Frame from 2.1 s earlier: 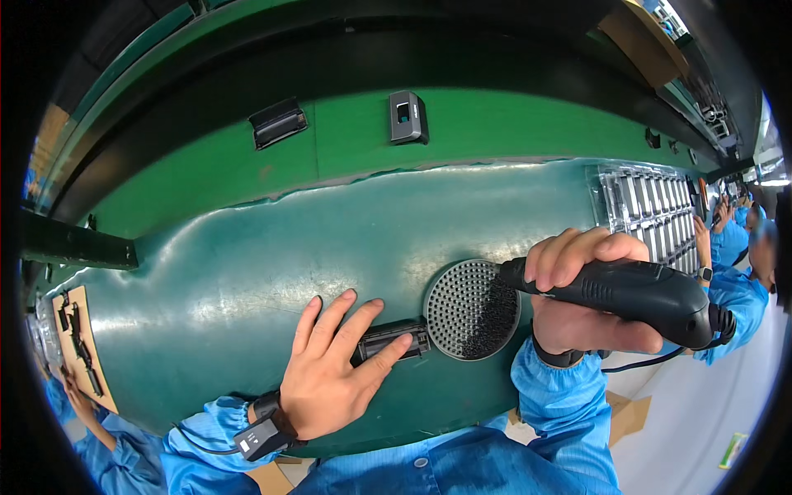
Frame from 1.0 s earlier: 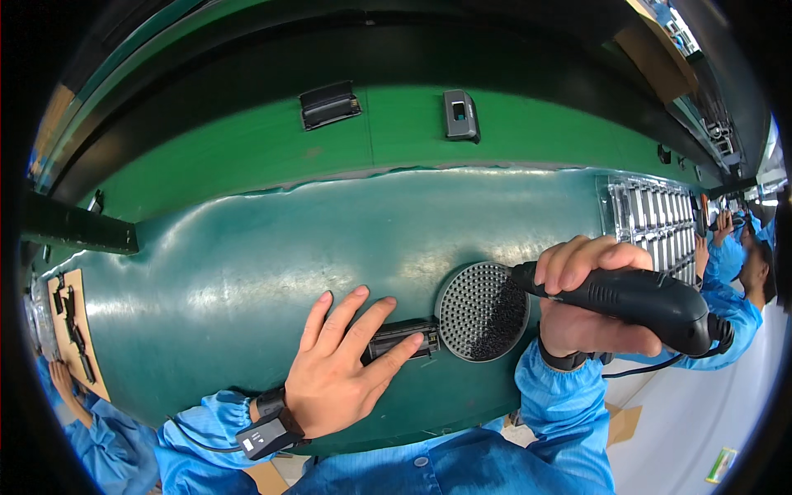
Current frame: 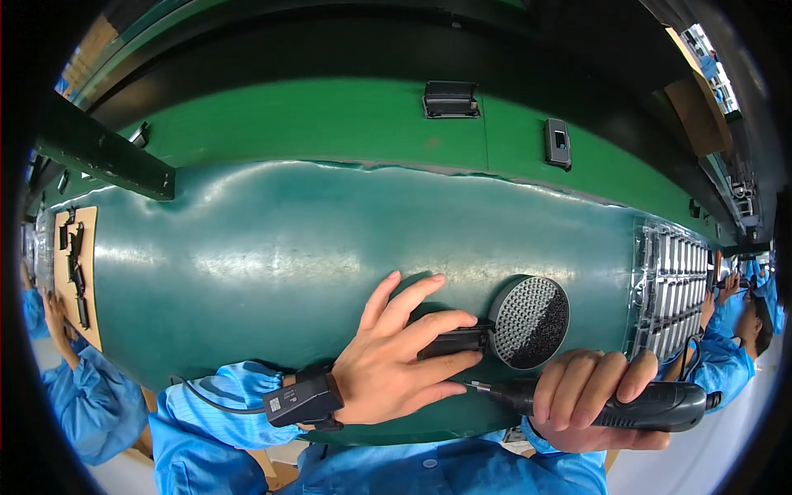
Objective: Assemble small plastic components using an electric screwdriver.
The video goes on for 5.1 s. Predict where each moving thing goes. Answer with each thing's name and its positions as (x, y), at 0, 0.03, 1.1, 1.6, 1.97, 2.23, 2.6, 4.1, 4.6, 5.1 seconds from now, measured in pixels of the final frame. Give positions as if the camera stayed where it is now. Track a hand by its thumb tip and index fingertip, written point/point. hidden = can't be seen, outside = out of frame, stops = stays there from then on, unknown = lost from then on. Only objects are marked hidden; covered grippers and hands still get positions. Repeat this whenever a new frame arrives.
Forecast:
black electric screwdriver: (606, 402) (607, 404) (594, 424) (577, 409) (559, 410) (573, 410) (600, 391) (567, 409) (564, 407) (557, 410)
left hand: (449, 393)/(469, 362) (449, 393)/(468, 365) (444, 377)/(469, 335) (439, 370)/(466, 338) (439, 373)/(468, 337) (437, 370)/(465, 335) (436, 365)/(459, 337) (437, 370)/(466, 335) stops
right hand: (664, 441)/(631, 388) (663, 442)/(630, 389) outside/(624, 431) (558, 459)/(595, 414) (549, 457)/(563, 418) (572, 474)/(580, 414) (631, 482)/(642, 379) (582, 489)/(588, 408) (569, 490)/(581, 406) outside/(578, 418)

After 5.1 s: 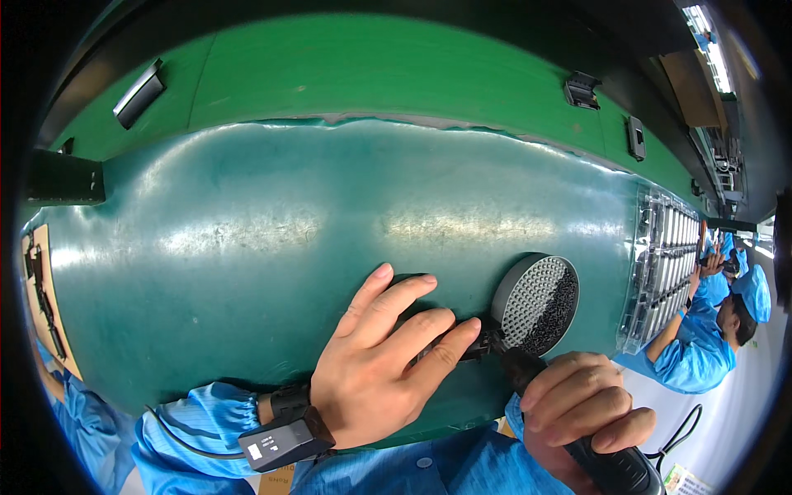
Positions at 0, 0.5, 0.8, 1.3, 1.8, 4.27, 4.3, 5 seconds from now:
black electric screwdriver: (584, 431) (579, 433) (574, 430) (610, 450) (632, 386) (592, 431) (588, 433) (547, 473)
black and silver plastic housing: (449, 340) (448, 340) (445, 339) (458, 342) (450, 358) (446, 337) stops
left hand: (436, 367)/(469, 331) (435, 365)/(467, 329) (432, 365)/(463, 330) (444, 359)/(477, 317) (461, 404)/(467, 383) (423, 372)/(431, 314) (421, 370)/(432, 313) (419, 367)/(435, 314)
right hand: outside/(612, 447) outside/(602, 451) outside/(590, 440) outside/(620, 429) (693, 399)/(671, 370) (641, 488)/(619, 409) (635, 494)/(612, 411) outside/(545, 446)

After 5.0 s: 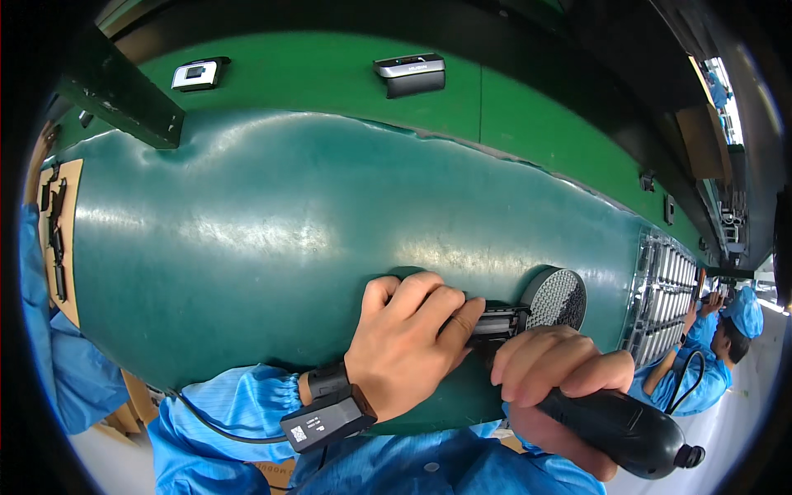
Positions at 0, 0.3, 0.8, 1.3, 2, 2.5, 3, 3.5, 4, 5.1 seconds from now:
black electric screwdriver: (582, 408) (563, 416) (547, 423) (619, 359) (622, 348) (617, 340) (623, 356) (623, 363) (600, 377) (600, 384)
black and silver plastic housing: (483, 322) (480, 322) (479, 322) (485, 325) (494, 323) (494, 323) (494, 323) (494, 323) (482, 317) (461, 316)
left hand: (454, 354)/(479, 304) (451, 350)/(474, 302) (452, 351)/(476, 302) (462, 359)/(486, 310) (465, 360)/(483, 351) (458, 367)/(469, 362) (463, 367)/(470, 357) (460, 374)/(475, 352) (454, 356)/(475, 310) (456, 347)/(473, 302)
right hand: (602, 484)/(581, 380) outside/(555, 401) outside/(542, 417) (690, 380)/(662, 330) (678, 370)/(647, 325) (675, 357)/(629, 311) (684, 376)/(659, 330) (682, 389)/(653, 339) (633, 451)/(623, 360) (594, 448)/(591, 346)

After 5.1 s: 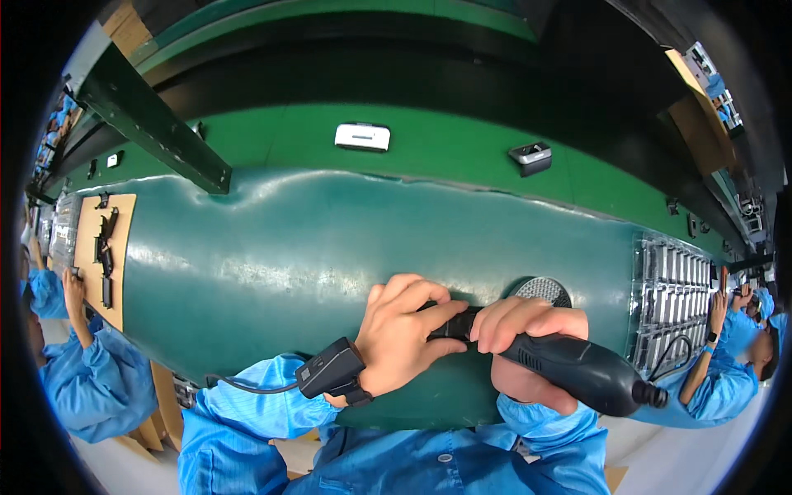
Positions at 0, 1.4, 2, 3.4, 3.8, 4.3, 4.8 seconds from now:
black electric screwdriver: (557, 359) (642, 273) (628, 260) (606, 254) (600, 249) stops
black and silver plastic housing: (455, 323) (439, 347) (369, 120) (411, 127) stops
left hand: (452, 350)/(462, 309) (415, 331)/(440, 324) (340, 116)/(326, 101) (159, 264)/(152, 257) (161, 265)/(153, 257) (167, 278)/(156, 266) (175, 307)/(160, 293)
right hand: (562, 425)/(542, 324) (685, 293)/(659, 249) (667, 260)/(646, 240) (660, 261)/(625, 232) (636, 243)/(614, 227) unknown

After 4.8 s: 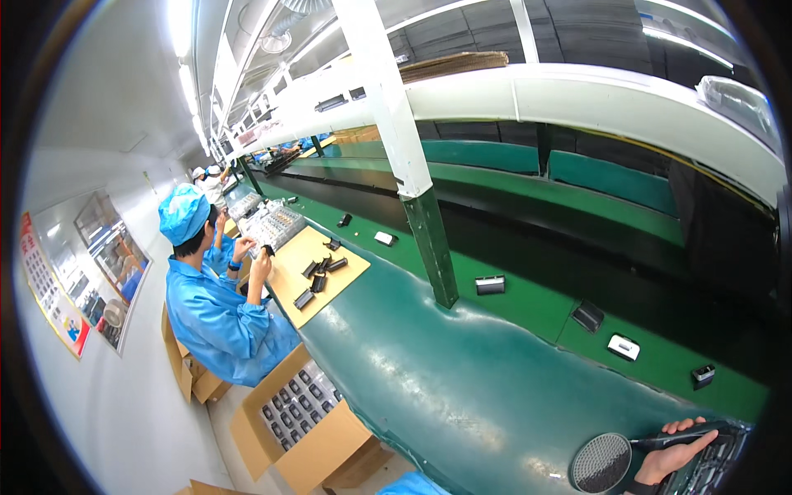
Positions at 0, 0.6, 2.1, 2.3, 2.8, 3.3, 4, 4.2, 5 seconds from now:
black electric screwdriver: (683, 437) (698, 449) (700, 446) (697, 445) (693, 450) (679, 468) (666, 458) (664, 456) (669, 442)
black and silver plastic housing: (624, 348) (624, 348) (624, 348) (624, 348) (640, 351) (536, 436) (535, 457) stops
left hand: (352, 344)/(346, 327) (336, 352)/(329, 333) (639, 364)/(631, 350) (647, 358)/(635, 344) (643, 359)/(655, 338) (528, 455)/(543, 446) (525, 467)/(556, 455) stops

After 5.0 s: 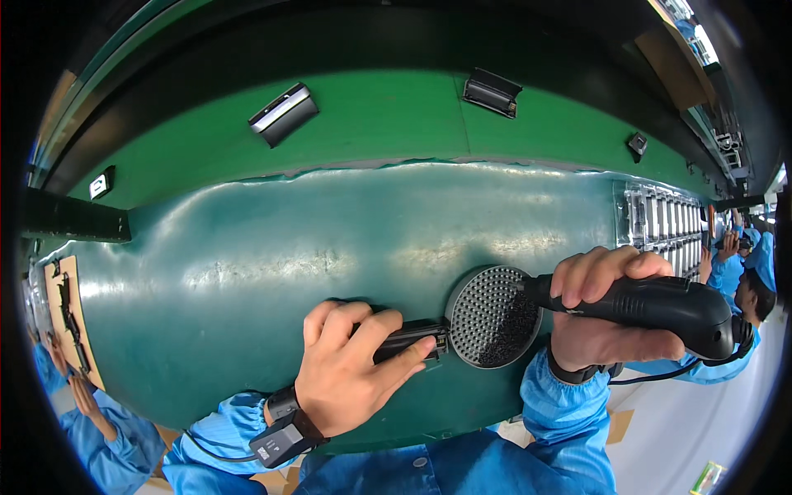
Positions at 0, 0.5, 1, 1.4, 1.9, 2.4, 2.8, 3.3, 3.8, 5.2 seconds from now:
black electric screwdriver: (634, 301) (569, 421) (531, 422) (526, 420) (522, 427) (590, 399) (597, 388) (582, 407) (579, 405) (508, 421)
black and silver plastic housing: (408, 342) (404, 350) (402, 352) (402, 350) (405, 348) (394, 353) (396, 344) (397, 348) stops
left hand: (406, 373)/(430, 345) (406, 371)/(419, 352) (412, 365)/(401, 345) (414, 364)/(401, 346) (414, 364)/(404, 343) (414, 379)/(418, 360) (414, 383)/(418, 369) (421, 398)/(418, 384) (423, 406)/(411, 388) (385, 400)/(379, 398)
right hand: (675, 371)/(640, 257) outside/(607, 421) outside/(554, 421) outside/(550, 408) outside/(532, 419) (663, 446)/(618, 378) (672, 425)/(628, 359) (663, 444)/(623, 382) (661, 441)/(611, 383) outside/(538, 422)

